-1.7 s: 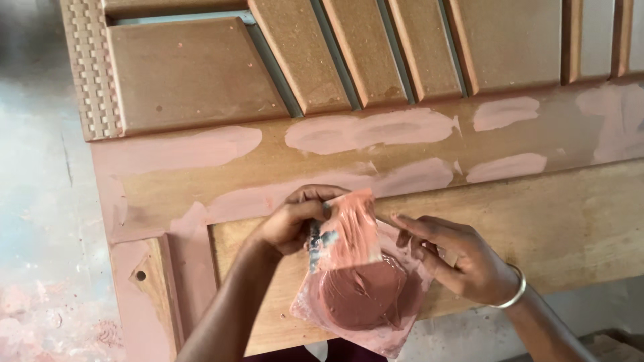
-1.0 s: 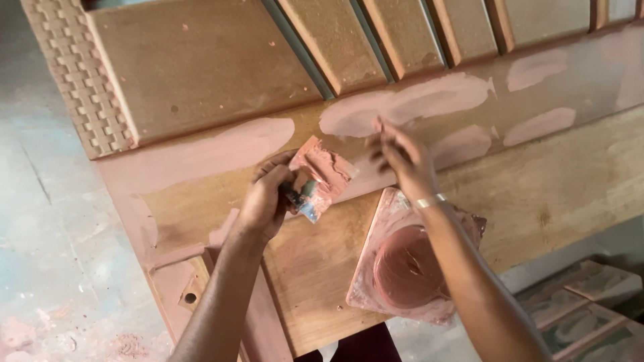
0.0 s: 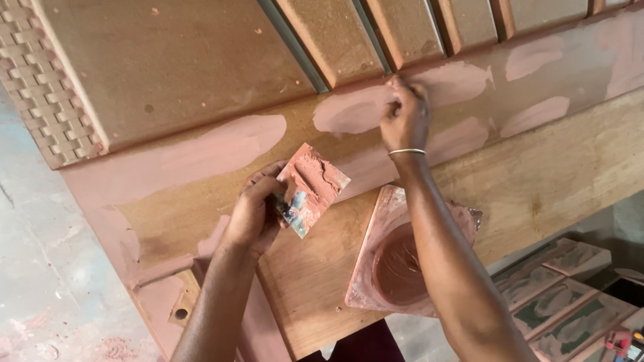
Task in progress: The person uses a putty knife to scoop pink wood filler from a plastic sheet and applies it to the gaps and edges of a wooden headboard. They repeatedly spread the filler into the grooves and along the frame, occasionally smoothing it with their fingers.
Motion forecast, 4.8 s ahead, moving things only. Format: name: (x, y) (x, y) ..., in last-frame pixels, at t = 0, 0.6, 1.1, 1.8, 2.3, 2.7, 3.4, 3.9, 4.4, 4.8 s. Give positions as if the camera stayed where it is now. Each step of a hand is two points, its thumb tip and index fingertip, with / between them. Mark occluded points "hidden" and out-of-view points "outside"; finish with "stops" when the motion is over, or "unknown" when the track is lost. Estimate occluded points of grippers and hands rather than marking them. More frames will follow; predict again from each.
flat metal putty scraper: (311, 189) (303, 193) (306, 208) (437, 223) (456, 162) (408, 175) (384, 152) (390, 159) (424, 177) (437, 198)
left hand: (283, 185)/(304, 167) (275, 190)/(296, 168) (277, 205)/(299, 182) (412, 213)/(440, 186) (430, 166)/(448, 141) (381, 167)/(381, 149) (356, 156)/(361, 139) (364, 162)/(372, 140) (399, 169)/(412, 146) (406, 179)/(427, 154)
right hand: (396, 106)/(393, 84) (356, 114)/(361, 85) (351, 152)/(332, 114) (501, 252)/(478, 211) (540, 140)/(511, 139) (496, 181)/(461, 178) (439, 91)/(407, 83) (412, 89)/(372, 78) (474, 158)/(435, 136) (495, 199)/(452, 175)

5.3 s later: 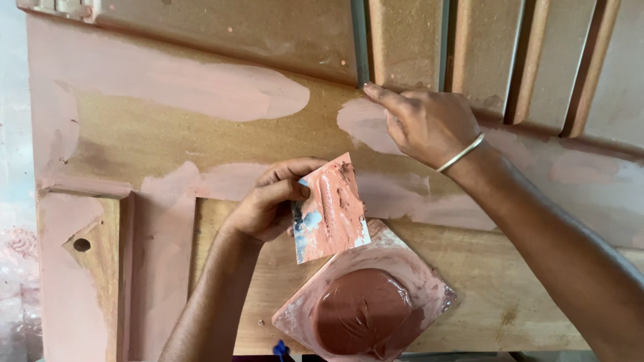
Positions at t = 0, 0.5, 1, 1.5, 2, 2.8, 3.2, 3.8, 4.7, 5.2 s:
flat metal putty scraper: (330, 210) (353, 214) (376, 245) (376, 234) (390, 237) (376, 243) (386, 243) (385, 254) (133, 182) (64, 185)
left hand: (301, 196)/(335, 173) (331, 197)/(356, 182) (356, 218)/(387, 205) (355, 213)/(386, 201) (372, 215)/(402, 201) (359, 220)/(388, 210) (370, 220)/(396, 208) (382, 222)/(399, 223) (98, 151)/(143, 146) (16, 152)/(76, 142)
right hand: (389, 116)/(366, 88) (443, 164)/(414, 131) (430, 263)/(399, 226) (457, 156)/(448, 118) (453, 219)/(443, 182) (480, 127)/(477, 107) (476, 171)/(461, 154) (427, 260)/(411, 222) (286, 124)/(311, 100) (217, 111)/(242, 80)

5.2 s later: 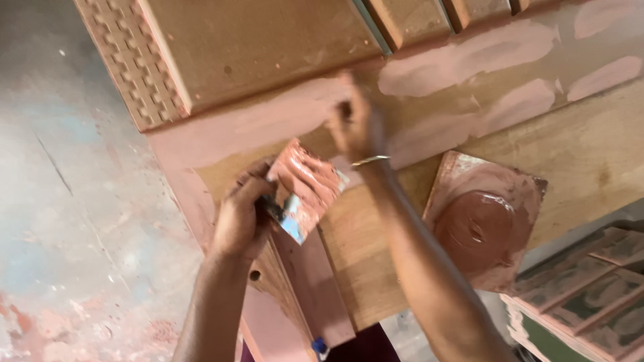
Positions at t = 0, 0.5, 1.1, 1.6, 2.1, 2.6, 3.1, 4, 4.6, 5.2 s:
flat metal putty scraper: (304, 190) (254, 196) (179, 175) (157, 186) (163, 287) (210, 324) (183, 321) (75, 215) (66, 200) (57, 205)
left hand: (272, 182)/(294, 161) (222, 179)/(252, 167) (147, 163)/(181, 151) (122, 171)/(159, 157) (154, 254)/(193, 241) (197, 300)/(240, 283) (170, 294)/(210, 276) (45, 191)/(95, 183) (37, 180)/(93, 170) (32, 186)/(85, 178)
right hand: (337, 103)/(344, 70) (336, 101)/(351, 74) (247, 128)/(267, 101) (248, 122)/(253, 92) (215, 317)/(162, 280) outside/(262, 326) (224, 336)/(182, 310) (216, 150)/(215, 122) (218, 131)/(217, 116) (157, 145)/(157, 131)

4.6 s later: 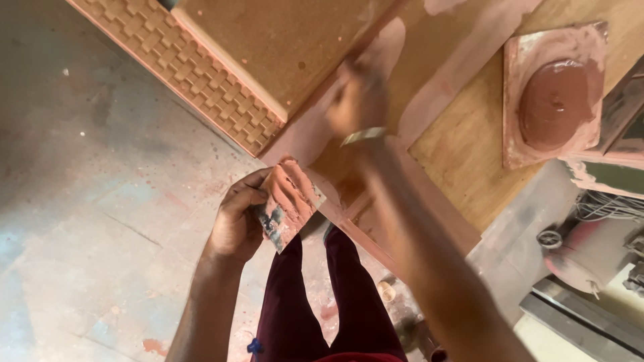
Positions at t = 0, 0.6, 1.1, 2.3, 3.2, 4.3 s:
flat metal putty scraper: (289, 203) (275, 216) (277, 226) (367, 360) outside outside
left hand: (263, 196)/(289, 170) (252, 209)/(277, 186) (251, 216)/(277, 194) (344, 329)/(378, 295) outside outside
right hand: (347, 91)/(343, 77) (311, 128)/(304, 117) (313, 142)/(303, 120) (450, 356)/(409, 359) outside outside

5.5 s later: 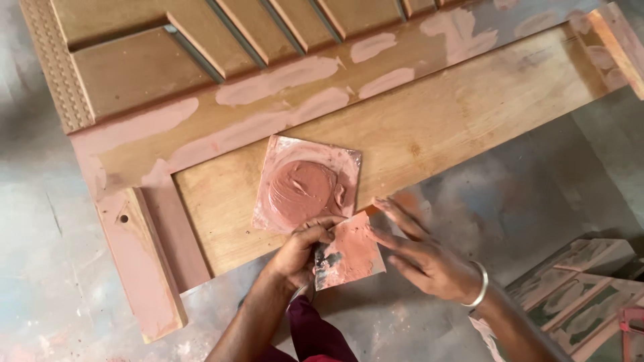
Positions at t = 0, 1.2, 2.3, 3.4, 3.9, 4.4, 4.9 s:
flat metal putty scraper: (348, 252) (325, 257) (343, 213) (311, 192) (312, 165) (330, 172) (399, 141)
square sheet with mound of pink filler: (307, 187) (307, 187) (307, 187) (281, 160) (289, 166) (296, 165) (365, 116)
left hand: (328, 235)/(347, 220) (307, 233)/(326, 222) (326, 198)/(352, 183) (313, 216)/(312, 206) (307, 215)/(312, 214) (328, 205)/(319, 194) (383, 174)/(374, 158)
right hand: (393, 256)/(366, 225) (358, 311)/(339, 278) (386, 242)/(366, 187) (324, 190)/(307, 190) (329, 170)/(311, 166) (335, 171)/(326, 167) (414, 144)/(402, 138)

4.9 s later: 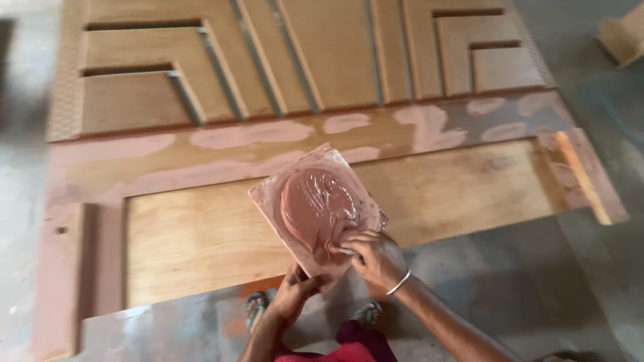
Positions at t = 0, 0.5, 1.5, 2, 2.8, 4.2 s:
flat metal putty scraper: (342, 247) (504, 222) (551, 158) (567, 138) (509, 124) (515, 125)
square sheet with mound of pink filler: (318, 213) (480, 197) (496, 156) (516, 138) (479, 119) (451, 92)
left hand: (321, 277)/(320, 257) (482, 251)/(472, 232) (513, 191)/(502, 182) (549, 170)/(531, 164) (503, 155)/(498, 153) (467, 150)/(462, 148)
right hand: (356, 254)/(346, 244) (525, 225)/(511, 215) (565, 161)/(553, 159) (578, 143)/(567, 138) (516, 130)/(508, 128) (523, 126)/(518, 123)

